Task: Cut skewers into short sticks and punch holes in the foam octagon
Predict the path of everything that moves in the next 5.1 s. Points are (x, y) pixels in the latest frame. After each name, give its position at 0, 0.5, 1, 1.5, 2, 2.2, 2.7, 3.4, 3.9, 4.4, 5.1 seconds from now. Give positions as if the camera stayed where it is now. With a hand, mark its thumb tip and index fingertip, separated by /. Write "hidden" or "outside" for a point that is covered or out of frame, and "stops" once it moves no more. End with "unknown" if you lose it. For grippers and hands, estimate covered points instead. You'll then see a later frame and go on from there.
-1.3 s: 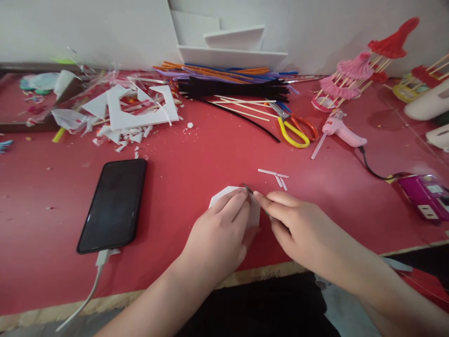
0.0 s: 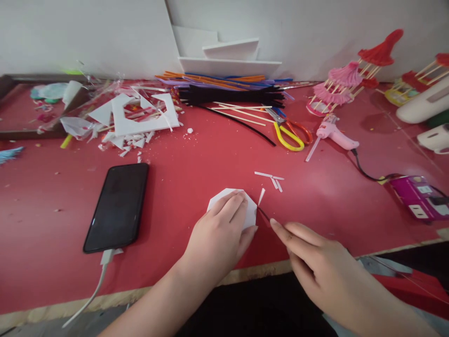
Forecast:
white foam octagon: (233, 210) (233, 210) (233, 209) (233, 209) (233, 210) (233, 210) (233, 211) (242, 233) (282, 236) (281, 234) (277, 230)
green and black utility knife: (275, 228) (271, 217) (266, 217) (263, 212) (265, 217) (267, 219) (277, 234) (297, 216) (319, 222) (320, 222) (316, 221)
left hand: (252, 225)/(249, 202) (249, 223)/(250, 202) (245, 224)/(253, 202) (247, 223)/(250, 202) (249, 222)/(252, 204) (249, 223)/(251, 205) (252, 225)/(250, 203) (250, 253)/(250, 223) (266, 216)/(276, 197) (262, 187)/(272, 172) (181, 126)/(186, 116)
right hand: (298, 251)/(269, 224) (275, 218)/(254, 194) (269, 217)/(248, 194) (271, 220)/(249, 198) (279, 230)/(254, 205) (284, 232)/(257, 210) (298, 253)/(268, 226) (279, 218)/(282, 198) (301, 233)/(305, 209) (304, 229)/(304, 208) (301, 227)/(301, 210)

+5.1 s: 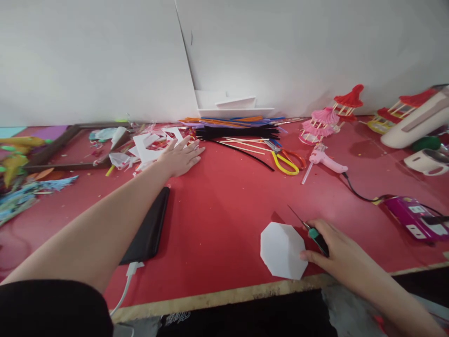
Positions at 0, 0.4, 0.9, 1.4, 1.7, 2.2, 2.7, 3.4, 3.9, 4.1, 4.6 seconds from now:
white foam octagon: (283, 250) (274, 232) (258, 213) (247, 186) (252, 173) (256, 175) (254, 176) (249, 178) (248, 177) (248, 178) (252, 181)
green and black utility knife: (318, 240) (305, 227) (289, 196) (290, 211) stops
left hand: (199, 156)/(202, 148) (201, 140)/(202, 144) (266, 237)/(250, 186) (258, 213)/(225, 174) (233, 187)/(227, 174) (250, 199)/(224, 166) (251, 198)/(226, 165) (229, 185)/(221, 170) (252, 204)/(220, 163) (254, 207)/(217, 165) (255, 207)/(222, 164)
right hand: (305, 246)/(305, 230) (294, 232)/(294, 223) (269, 185)/(275, 187) (270, 189)/(264, 190) (271, 187)/(269, 190) (280, 179)/(279, 188) (279, 181)/(278, 187) (272, 189)/(274, 163) (268, 195)/(268, 167) (268, 197)/(269, 167) (272, 189)/(275, 163)

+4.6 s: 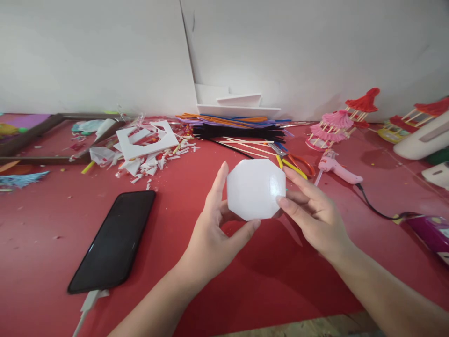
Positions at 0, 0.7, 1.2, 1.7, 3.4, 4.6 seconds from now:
white foam octagon: (256, 189) (258, 185) (256, 188) (262, 189) (283, 212) (254, 188)
left hand: (258, 224)/(220, 166) (251, 214)/(219, 167) (249, 212)/(223, 168) (241, 210)/(231, 171) (273, 259)/(247, 176) (246, 207)/(226, 170)
right hand: (281, 201)/(284, 169) (281, 202)/(291, 163) (279, 203)/(281, 169) (291, 203)/(293, 168) (333, 246)/(298, 168) (285, 209)/(281, 210)

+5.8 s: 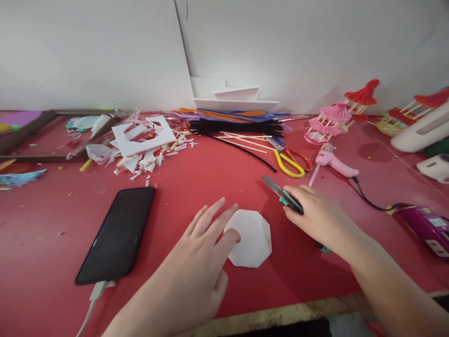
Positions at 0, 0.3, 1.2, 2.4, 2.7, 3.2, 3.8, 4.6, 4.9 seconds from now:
green and black utility knife: (293, 203) (291, 222) (293, 251) (294, 249) (296, 251) (296, 253) (300, 258) (317, 274) (319, 271)
left hand: (214, 263)/(240, 246) (263, 264)/(267, 230) (256, 258)/(264, 230) (258, 255)/(265, 232) (260, 255)/(265, 232) (260, 257)/(267, 232) (261, 258)/(265, 230) (262, 256)/(265, 230) (262, 260)/(262, 232)
right hand: (288, 206)/(285, 193) (290, 226)/(275, 201) (291, 252)/(262, 226) (291, 250)/(261, 227) (292, 252)/(262, 226) (293, 251)/(264, 224) (299, 256)/(267, 227) (313, 272)/(280, 243) (314, 269)/(285, 238)

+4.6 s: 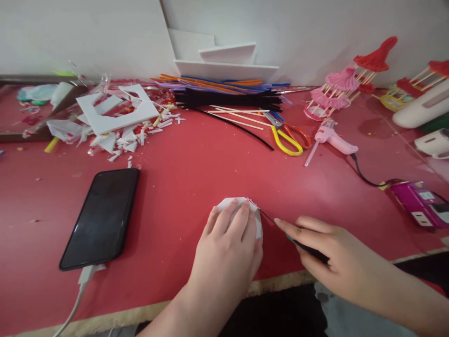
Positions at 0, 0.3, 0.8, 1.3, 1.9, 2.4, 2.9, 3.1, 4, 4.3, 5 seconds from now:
white foam octagon: (238, 223) (239, 222) (237, 227) (237, 229) (233, 237) (224, 203) (227, 210) (230, 211) (224, 199) (225, 200) (219, 204)
green and black utility knife: (307, 248) (310, 245) (291, 240) (309, 257) (311, 245) (305, 195) (319, 202) (319, 202) (304, 195) (321, 196) (353, 187)
left hand: (255, 234)/(258, 209) (255, 237)/(255, 212) (251, 244)/(254, 216) (252, 249)/(254, 216) (245, 255)/(250, 223) (217, 189)/(217, 195) (210, 174)/(215, 183) (221, 178)/(221, 178) (240, 209)/(230, 184) (241, 207)/(228, 180) (146, 139)/(159, 136)
right hand: (303, 246)/(273, 221) (305, 243)/(278, 216) (288, 238)/(260, 212) (302, 252)/(273, 225) (304, 241)/(281, 212) (304, 193)/(292, 178) (259, 196)/(253, 197) (245, 185)/(243, 190) (293, 192)/(294, 178) (322, 200)/(314, 191) (288, 153)/(279, 152)

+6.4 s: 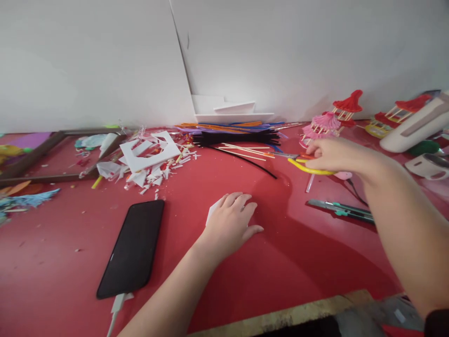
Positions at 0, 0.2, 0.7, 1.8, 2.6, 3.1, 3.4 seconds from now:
yellow and red scissors: (302, 161) (289, 182) (267, 204) stops
bunch of wooden skewers: (246, 152) (246, 152) (246, 152) (236, 150) (225, 182) (223, 197) (214, 205)
left hand: (260, 228)/(255, 207) (260, 220)/(255, 207) (252, 214)/(251, 207) (260, 222)/(262, 211) (231, 182)/(238, 183) (206, 175)/(212, 182) (198, 177)/(202, 180)
right hand: (306, 164)/(305, 160) (300, 185)/(293, 173) (268, 182)/(266, 182) (246, 158)/(247, 152) (256, 201)/(240, 188) (312, 212)/(288, 200) (348, 212)/(332, 206)

